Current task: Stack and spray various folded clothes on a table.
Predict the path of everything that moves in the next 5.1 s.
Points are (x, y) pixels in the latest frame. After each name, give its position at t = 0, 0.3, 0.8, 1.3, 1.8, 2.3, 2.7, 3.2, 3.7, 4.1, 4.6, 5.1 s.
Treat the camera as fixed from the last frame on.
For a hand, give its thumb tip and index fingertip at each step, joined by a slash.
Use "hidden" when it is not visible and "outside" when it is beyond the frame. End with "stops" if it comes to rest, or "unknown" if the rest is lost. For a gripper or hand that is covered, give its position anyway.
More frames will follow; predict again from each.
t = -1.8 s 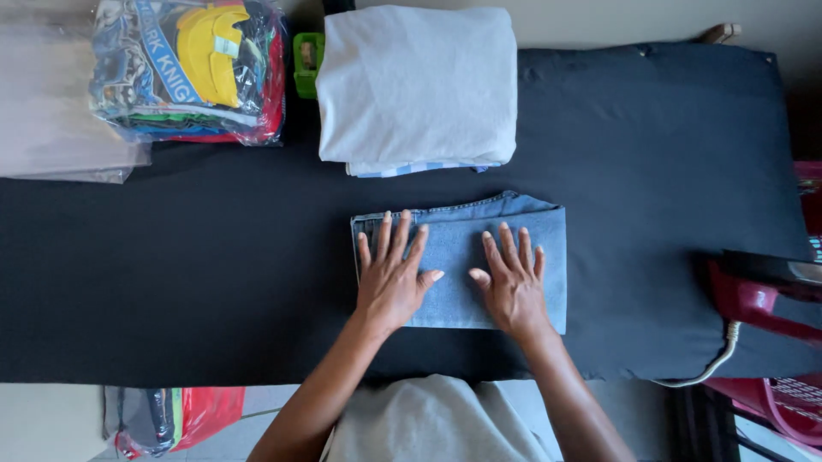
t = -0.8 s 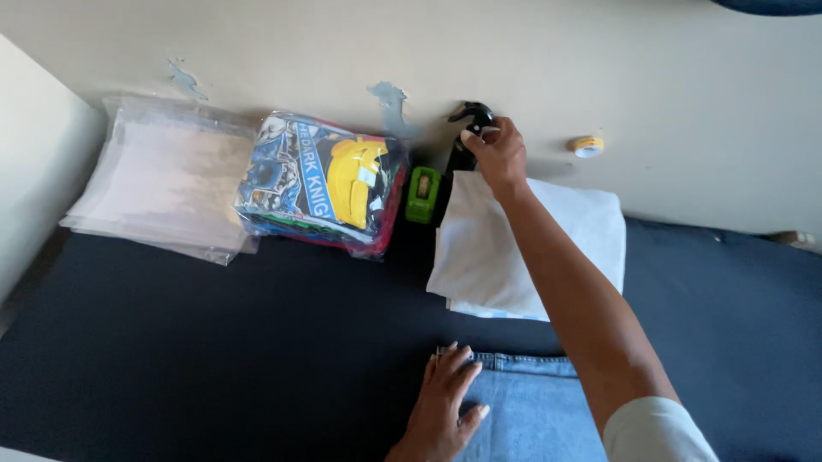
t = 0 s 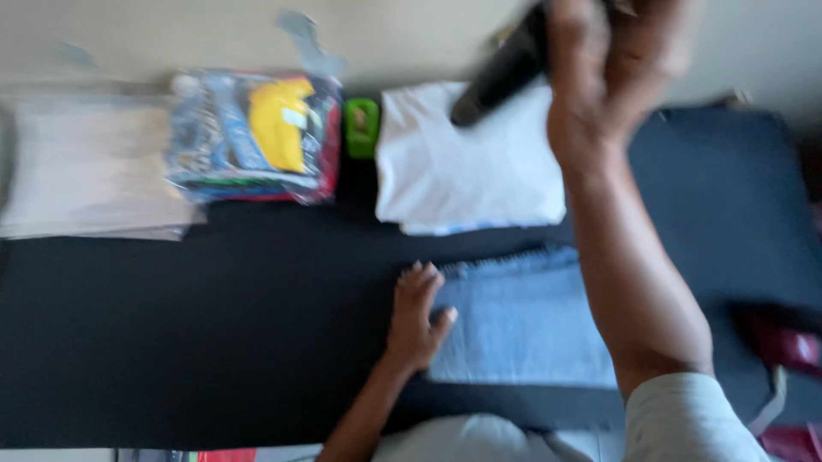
black spray bottle: (511, 67) (603, 347) (531, 398) (590, 366) (553, 451) (497, 418) (579, 450) (574, 351) (517, 361) (507, 407) (546, 455) (646, 390)
left hand: (451, 312)/(439, 277) (452, 315)/(438, 278) (448, 309)/(437, 286) (450, 309)/(440, 285) (450, 310)/(439, 287) (448, 311)/(439, 287) (450, 309)/(441, 285) (447, 308)/(436, 282) (436, 303)/(422, 284) stops
right hand: (578, 5)/outside (617, 301)/(600, 262) (517, 341)/(513, 343) (613, 312)/(600, 310) (535, 409)/(521, 387) (500, 435)/(503, 403) (585, 404)/(578, 385) (579, 298)/(568, 300) (491, 315)/(493, 321) (466, 376)/(475, 364) (515, 416)/(510, 394) (664, 361)/(654, 335)

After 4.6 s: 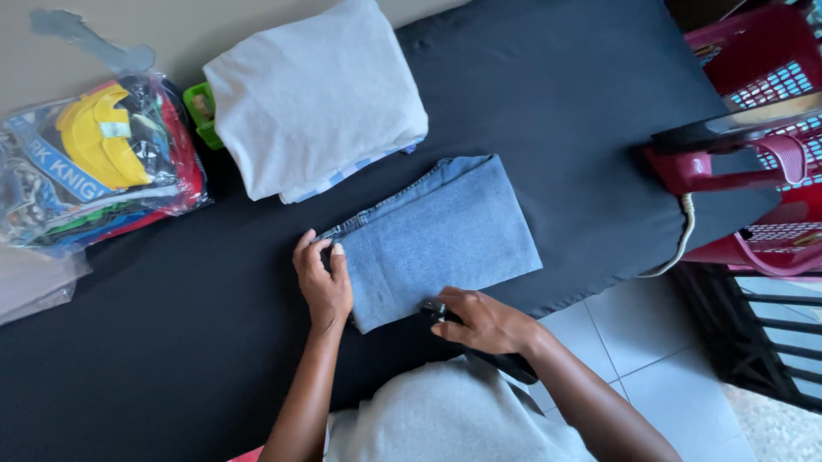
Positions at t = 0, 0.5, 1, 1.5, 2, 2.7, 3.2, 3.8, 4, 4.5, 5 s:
black spray bottle: (488, 349) (562, 259) (584, 101) (587, 84) stops
folded white garment: (317, 99) (317, 99) (317, 99) (317, 99) (317, 99) (317, 99) (317, 99) (287, 73) (300, 77) (423, 230) (436, 232)
left hand: (337, 248)/(327, 242) (337, 252)/(319, 239) (429, 246)/(401, 215) (427, 242)/(400, 210) (395, 259)/(358, 227) (370, 274)/(342, 251) (387, 170)/(380, 153) (232, 108)/(257, 61) (232, 124)/(268, 81) (305, 217)/(361, 195) (365, 235)/(358, 213)
right hand: (436, 326)/(434, 308) (559, 225)/(546, 204) (597, 71)/(618, 45) (446, 239)/(443, 200) (456, 206)/(469, 159) (489, 196)/(497, 162) (374, 53)/(380, 54) (334, 27)/(318, 9) (375, 42)/(352, 3) (499, 227)/(481, 161) (505, 229)/(507, 173)

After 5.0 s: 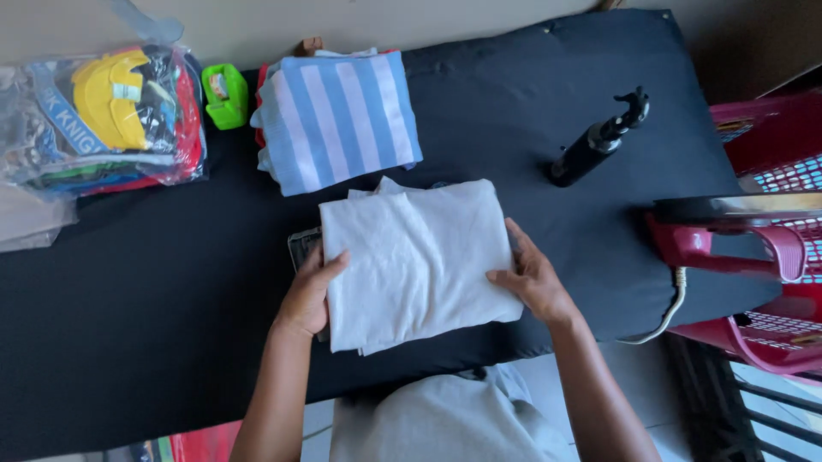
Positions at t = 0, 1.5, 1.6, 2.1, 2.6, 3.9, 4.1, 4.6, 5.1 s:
black spray bottle: (596, 142) (596, 142) (596, 142) (596, 142) (596, 142) (500, 260) (453, 269) (496, 253) (512, 324)
left hand: (345, 256)/(346, 231) (383, 353)/(379, 338) (382, 348)/(376, 343) (398, 342)/(382, 330) (416, 255)/(388, 218) (333, 214)/(321, 196) (325, 216)/(317, 203) (316, 212)/(311, 203) (323, 214)/(319, 205)
right hand: (485, 276)/(499, 219) (517, 329)/(513, 297) (520, 327)/(519, 301) (519, 325)/(532, 305) (449, 262)/(464, 220) (454, 217)/(443, 218) (389, 230)/(395, 241) (452, 192)/(456, 208) (481, 259)/(476, 268)

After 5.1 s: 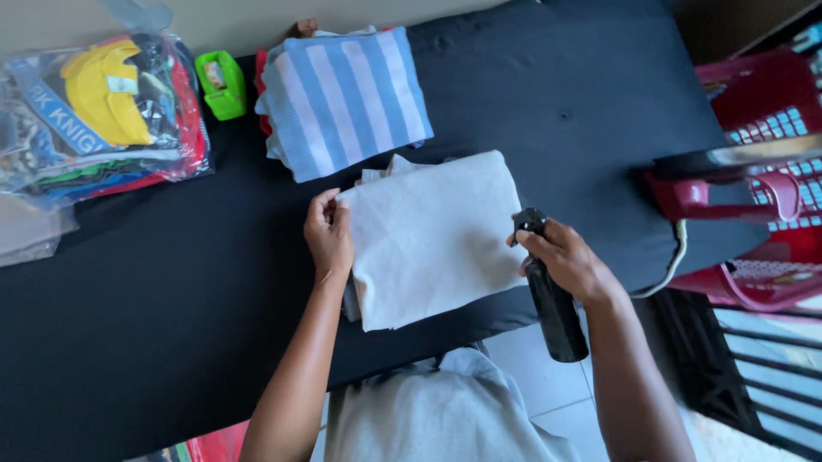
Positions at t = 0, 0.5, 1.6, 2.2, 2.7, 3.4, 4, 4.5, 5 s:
black spray bottle: (550, 293) (519, 357) (535, 359) (558, 312) (582, 174) (593, 123) stops
left hand: (344, 200)/(338, 192) (335, 201)/(336, 194) (338, 201)/(340, 195) (353, 202)/(338, 190) (403, 220)/(387, 196) (452, 251)/(427, 211) (424, 224)/(397, 183) (408, 261)/(381, 221) (422, 316)/(400, 263)
right hand: (520, 232)/(512, 241) (498, 317)/(499, 277) (535, 317)/(562, 281) (551, 268)/(571, 224) (579, 135)/(602, 93) (608, 119)/(685, 93) (428, 214)/(439, 173) (497, 196)/(523, 161) (478, 247)/(493, 210)

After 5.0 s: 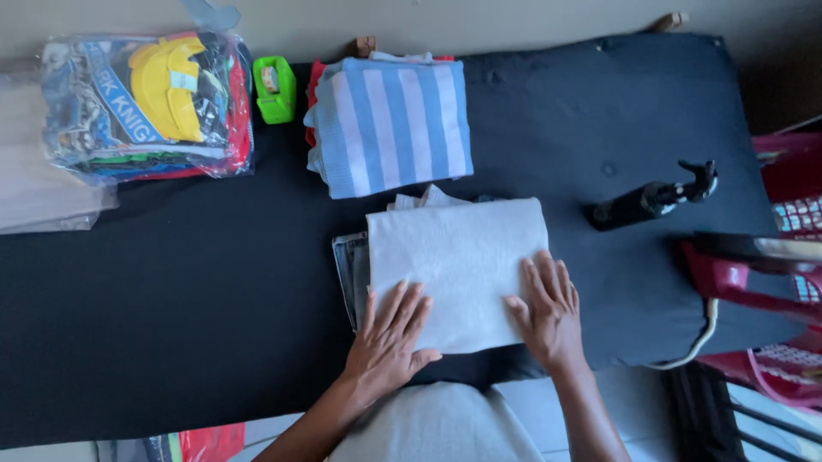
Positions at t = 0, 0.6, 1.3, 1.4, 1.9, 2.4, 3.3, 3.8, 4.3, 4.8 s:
blue and white striped garment: (392, 126) (392, 126) (367, 107) (355, 93) (358, 176) (441, 273) (461, 270) stops
left hand: (439, 356)/(426, 298) (353, 206)/(324, 178) (328, 193)/(295, 176) (375, 214)/(353, 192) (381, 194)/(407, 168) (334, 236)/(386, 221) (401, 286)/(348, 221) (460, 252)/(436, 213) (469, 303)/(435, 245) (426, 254)/(403, 208)
right hand: (508, 297)/(529, 261) (464, 140)/(485, 114) (401, 68)/(418, 46) (370, 55)/(394, 19) (387, 78)/(389, 80) (516, 254)/(511, 234) (544, 271)/(557, 228) (481, 252)/(496, 211) (484, 262)/(500, 222) (638, 205)/(751, 195)

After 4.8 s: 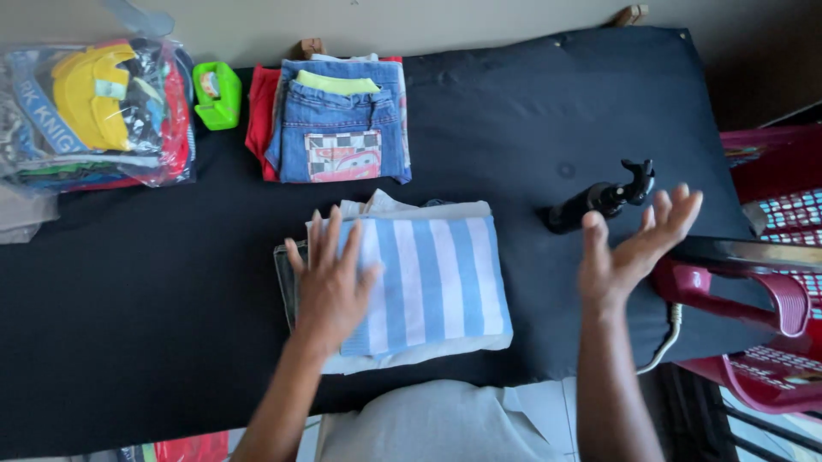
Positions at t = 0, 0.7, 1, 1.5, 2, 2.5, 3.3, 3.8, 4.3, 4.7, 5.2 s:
black spray bottle: (595, 203) (557, 261) (479, 315) (530, 319) (532, 396) (461, 395) (531, 416) (542, 316) (472, 264) (502, 271) (561, 237)
left hand: (380, 268)/(356, 223) (343, 236)/(340, 223) (378, 260)/(367, 229) (381, 260)/(365, 225) (379, 259)/(367, 226) (384, 258)/(370, 223) (395, 273)/(378, 237) (471, 299)/(448, 251) (464, 309)/(452, 277) (455, 310)/(441, 272) (397, 267)/(363, 226)
right hand: (586, 215)/(695, 203) (538, 226)/(534, 187) (420, 279)/(425, 271) (486, 267)/(485, 249) (504, 352)/(520, 297) (444, 392)/(463, 330) (506, 374)/(530, 315) (506, 276)/(511, 226) (416, 249)/(397, 203) (446, 262)/(429, 214) (537, 219)/(537, 177)

